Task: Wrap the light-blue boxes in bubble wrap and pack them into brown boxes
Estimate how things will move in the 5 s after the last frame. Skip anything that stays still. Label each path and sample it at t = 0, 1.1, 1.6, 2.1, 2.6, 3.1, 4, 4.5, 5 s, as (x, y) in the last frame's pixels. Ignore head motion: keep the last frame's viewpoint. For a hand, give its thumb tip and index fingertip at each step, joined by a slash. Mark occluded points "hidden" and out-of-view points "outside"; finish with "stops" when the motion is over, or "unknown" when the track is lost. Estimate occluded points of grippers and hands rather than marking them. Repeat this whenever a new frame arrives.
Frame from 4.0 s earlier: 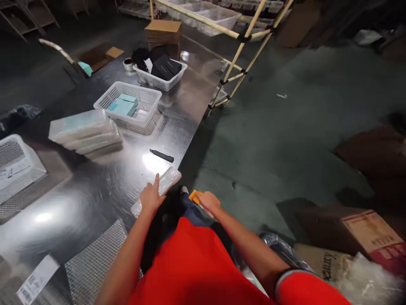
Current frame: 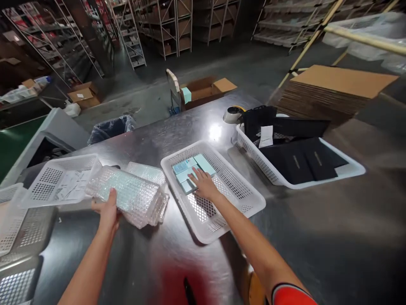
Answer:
pair of light-blue boxes: (189, 179) (193, 188) outside hidden outside outside outside stops
right hand: (198, 190)/(190, 175) (200, 201)/(184, 186) outside/(190, 280) unknown

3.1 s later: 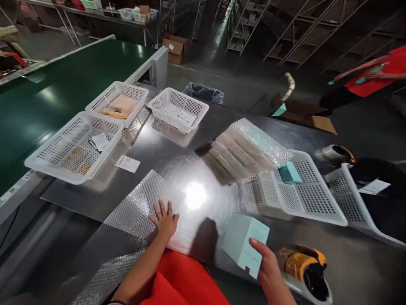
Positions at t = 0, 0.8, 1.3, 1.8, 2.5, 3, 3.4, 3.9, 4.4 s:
pair of light-blue boxes: (246, 243) (169, 193) (167, 193) (166, 193) (167, 195) (167, 194) (165, 193) (168, 199) (170, 199)
long bubble wrap sheet: (136, 229) (130, 234) (128, 233) (126, 226) (131, 214) (130, 221) (127, 221) (138, 220) (140, 227)
left hand: (176, 215)/(169, 203) (155, 220)/(160, 211) (156, 219)/(160, 214) (154, 220)/(159, 214) (161, 199)/(170, 193) (161, 199)/(169, 194) (161, 200)/(167, 196) (159, 201)/(173, 187) (160, 204)/(171, 191)
right hand: (250, 235)/(235, 219) (161, 201)/(164, 181) (158, 202)/(159, 181) (155, 200)/(159, 180) (183, 178)/(182, 179) (173, 184)/(174, 183) (172, 188)/(170, 189) (173, 195)/(168, 186) (172, 191)/(172, 187)

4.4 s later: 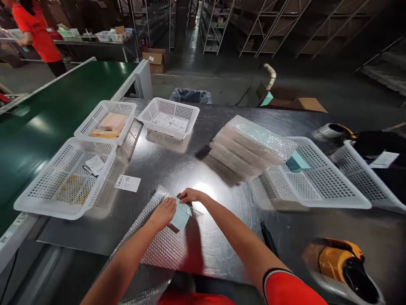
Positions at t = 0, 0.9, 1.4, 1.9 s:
pair of light-blue boxes: (178, 215) (165, 216) (163, 223) (164, 226)
long bubble wrap sheet: (152, 250) (122, 283) (118, 302) (117, 303)
left hand: (169, 222)/(177, 205) (173, 231)/(167, 219) (164, 228)/(167, 226) (160, 228)/(164, 232)
right hand: (179, 205)/(178, 201) (169, 219)/(169, 207) (166, 230)/(165, 216) (163, 238)/(164, 217)

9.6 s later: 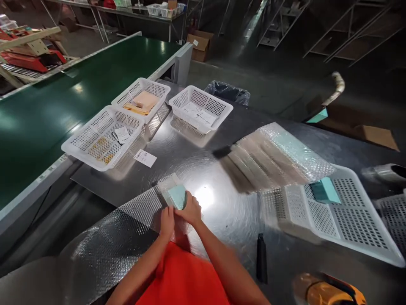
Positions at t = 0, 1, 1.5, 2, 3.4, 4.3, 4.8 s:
pair of light-blue boxes: (178, 197) (197, 197) (185, 199) (194, 194) (206, 188) (186, 201) (208, 189)
long bubble wrap sheet: (124, 230) (137, 228) (128, 235) (136, 232) (148, 228) (125, 238) (140, 230)
left hand: (175, 208)/(178, 209) (175, 231)/(176, 220) (174, 230)/(178, 225) (180, 238)/(184, 220) (185, 249)/(184, 233) (166, 243)/(171, 238) (180, 256)/(184, 239)
right hand: (177, 210)/(187, 192) (193, 209)/(190, 196) (179, 213)/(187, 192) (191, 206)/(198, 187) (202, 198)/(208, 183) (178, 215)/(188, 194) (201, 199)/(210, 182)

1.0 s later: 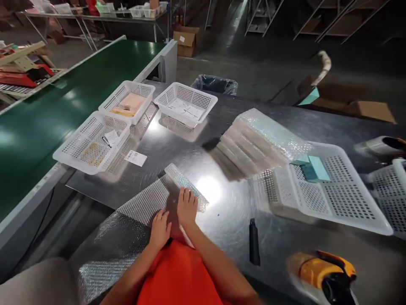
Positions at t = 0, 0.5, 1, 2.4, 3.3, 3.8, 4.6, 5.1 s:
pair of light-blue boxes: (188, 190) (177, 192) (185, 187) (198, 180) (177, 196) (198, 182) (182, 194) (184, 194)
long bubble wrap sheet: (130, 225) (122, 232) (130, 228) (142, 224) (120, 235) (135, 226) (106, 244) (115, 239)
left hand: (168, 223)/(169, 213) (166, 223)/(171, 218) (174, 231)/(177, 213) (179, 240)/(178, 225) (160, 236)/(165, 231) (174, 247)/(178, 230) (168, 242)/(173, 233) (148, 227)/(153, 212)
right hand: (182, 200)/(180, 189) (171, 206)/(177, 186) (182, 199)/(188, 179) (192, 190)/(197, 175) (170, 208)/(178, 187) (191, 191)/(198, 173) (174, 205)/(174, 189) (180, 201)/(192, 182)

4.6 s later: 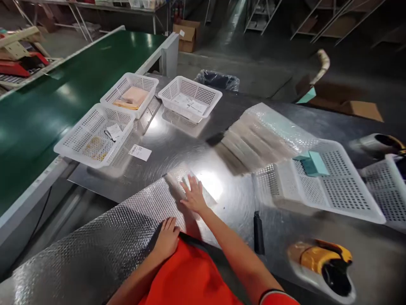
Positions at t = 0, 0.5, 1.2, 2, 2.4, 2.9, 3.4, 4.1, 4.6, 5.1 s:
pair of light-blue boxes: (189, 188) (191, 188) (198, 186) (194, 185) (195, 185) (195, 186) (195, 186) (195, 186) (194, 185) (199, 186)
long bubble wrap sheet: (114, 237) (126, 230) (124, 228) (130, 219) (139, 218) (146, 219) (128, 217) (135, 216) (140, 224) (140, 224)
black utility knife: (258, 233) (258, 233) (258, 233) (258, 233) (258, 233) (261, 217) (171, 183) (229, 249) (258, 227) (258, 227)
left hand: (176, 235)/(180, 226) (155, 221)/(159, 206) (161, 221)/(166, 206) (169, 220)/(171, 202) (172, 222)/(170, 202) (170, 202)/(168, 189) (162, 200)/(166, 183) (168, 202)/(163, 183) (187, 189)/(184, 191) unknown
right hand: (182, 198)/(181, 183) (187, 195)/(199, 176) (191, 197)/(196, 182) (188, 196)/(192, 178) (205, 195)/(213, 181) (257, 219)/(254, 213) (175, 190)/(172, 181) (237, 259)/(226, 241) (209, 200)/(214, 188) (196, 201)/(201, 187)

